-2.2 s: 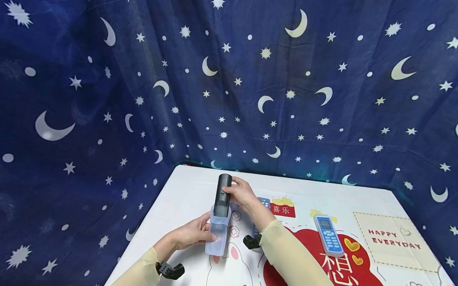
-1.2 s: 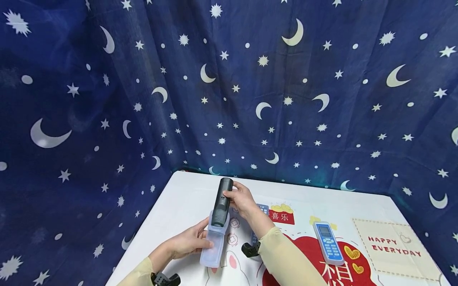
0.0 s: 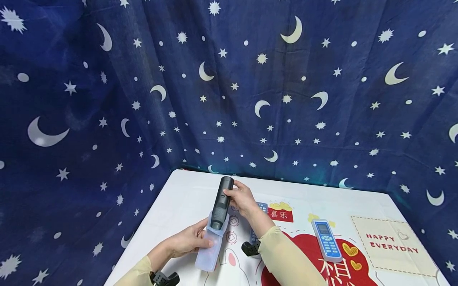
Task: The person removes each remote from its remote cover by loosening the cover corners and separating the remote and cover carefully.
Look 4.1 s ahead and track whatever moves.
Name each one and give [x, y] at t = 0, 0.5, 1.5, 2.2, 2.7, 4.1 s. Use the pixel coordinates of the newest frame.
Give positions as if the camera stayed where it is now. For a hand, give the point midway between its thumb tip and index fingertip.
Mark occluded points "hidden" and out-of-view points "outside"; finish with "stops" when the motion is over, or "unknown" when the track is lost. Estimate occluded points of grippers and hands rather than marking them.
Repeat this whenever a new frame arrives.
black remote with colored buttons: [221, 203] [223, 201] [232, 185] [219, 205] [215, 215] [217, 220]
translucent silicone remote cover: [211, 244] [212, 246] [195, 236] [184, 222] [188, 218] [195, 218]
left hand: [216, 231] [215, 228] [199, 228] [185, 214] [189, 210] [194, 211]
right hand: [227, 187] [228, 185] [238, 176] [217, 209] [215, 221] [217, 229]

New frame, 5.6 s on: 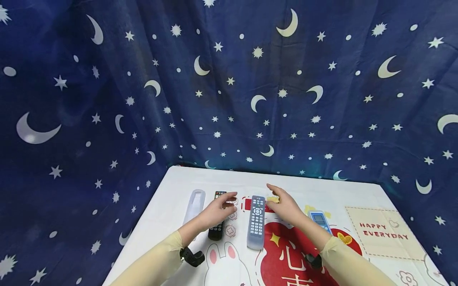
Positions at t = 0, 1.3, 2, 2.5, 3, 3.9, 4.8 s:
black remote with white buttons: [256, 222] [257, 222] [258, 212] [258, 200] [258, 197] [258, 211] [258, 234]
translucent silicone remote cover: [256, 223] [257, 223] [258, 213] [258, 202] [258, 198] [258, 211] [258, 237]
left hand: [238, 201] [254, 219] [254, 209] [254, 198] [255, 194] [253, 209] [257, 226]
right hand: [269, 194] [266, 217] [264, 207] [265, 197] [265, 195] [263, 213] [263, 226]

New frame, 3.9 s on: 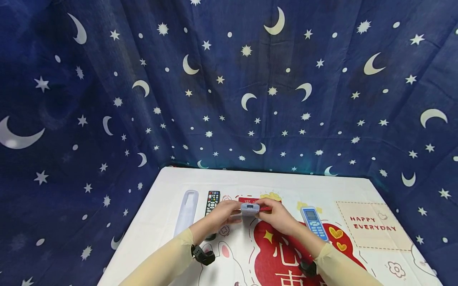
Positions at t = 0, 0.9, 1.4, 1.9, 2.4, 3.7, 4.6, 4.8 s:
black remote with white buttons: [250, 209] [251, 232] [250, 212] [249, 204] [251, 206] [250, 209] stops
translucent silicone remote cover: [250, 210] [251, 235] [250, 213] [249, 206] [251, 207] [250, 210] stops
left hand: [245, 207] [250, 224] [249, 206] [247, 201] [249, 201] [250, 202] [248, 200] [244, 194]
right hand: [256, 211] [256, 224] [256, 204] [256, 199] [257, 201] [256, 189] [252, 192] [252, 192]

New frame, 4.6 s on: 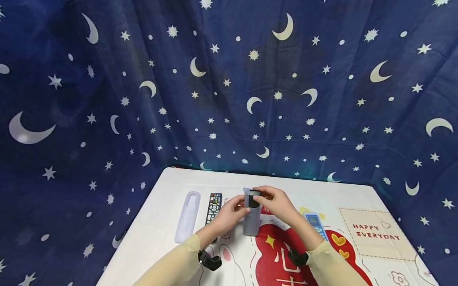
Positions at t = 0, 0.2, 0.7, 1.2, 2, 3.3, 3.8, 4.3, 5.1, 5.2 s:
left hand: [251, 203] [247, 197] [247, 192] [247, 211] [248, 206] [244, 207] [241, 209] stops
right hand: [256, 195] [255, 195] [257, 197] [257, 198] [254, 188] [247, 186] [250, 188] [254, 190] stops

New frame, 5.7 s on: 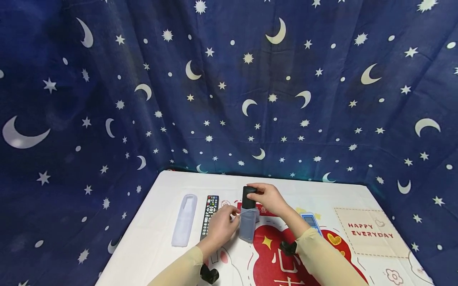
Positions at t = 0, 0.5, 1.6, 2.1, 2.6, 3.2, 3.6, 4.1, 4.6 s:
left hand: [240, 216] [255, 210] [236, 215] [238, 216] [238, 221] [254, 214] [255, 221] [239, 217] [238, 217]

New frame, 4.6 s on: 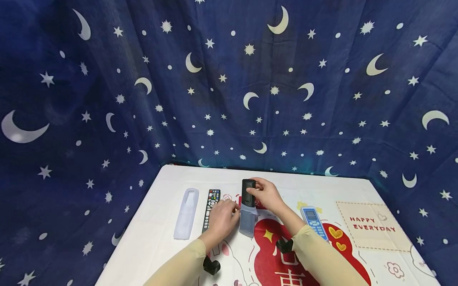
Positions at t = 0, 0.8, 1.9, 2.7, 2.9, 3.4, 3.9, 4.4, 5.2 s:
black remote with white buttons: [248, 204] [248, 204] [253, 194] stops
left hand: [239, 211] [239, 219] [253, 204] [255, 212] [256, 216] [254, 215] [256, 219] stops
right hand: [249, 185] [250, 185] [258, 176] [256, 182] [257, 181] [254, 183] stops

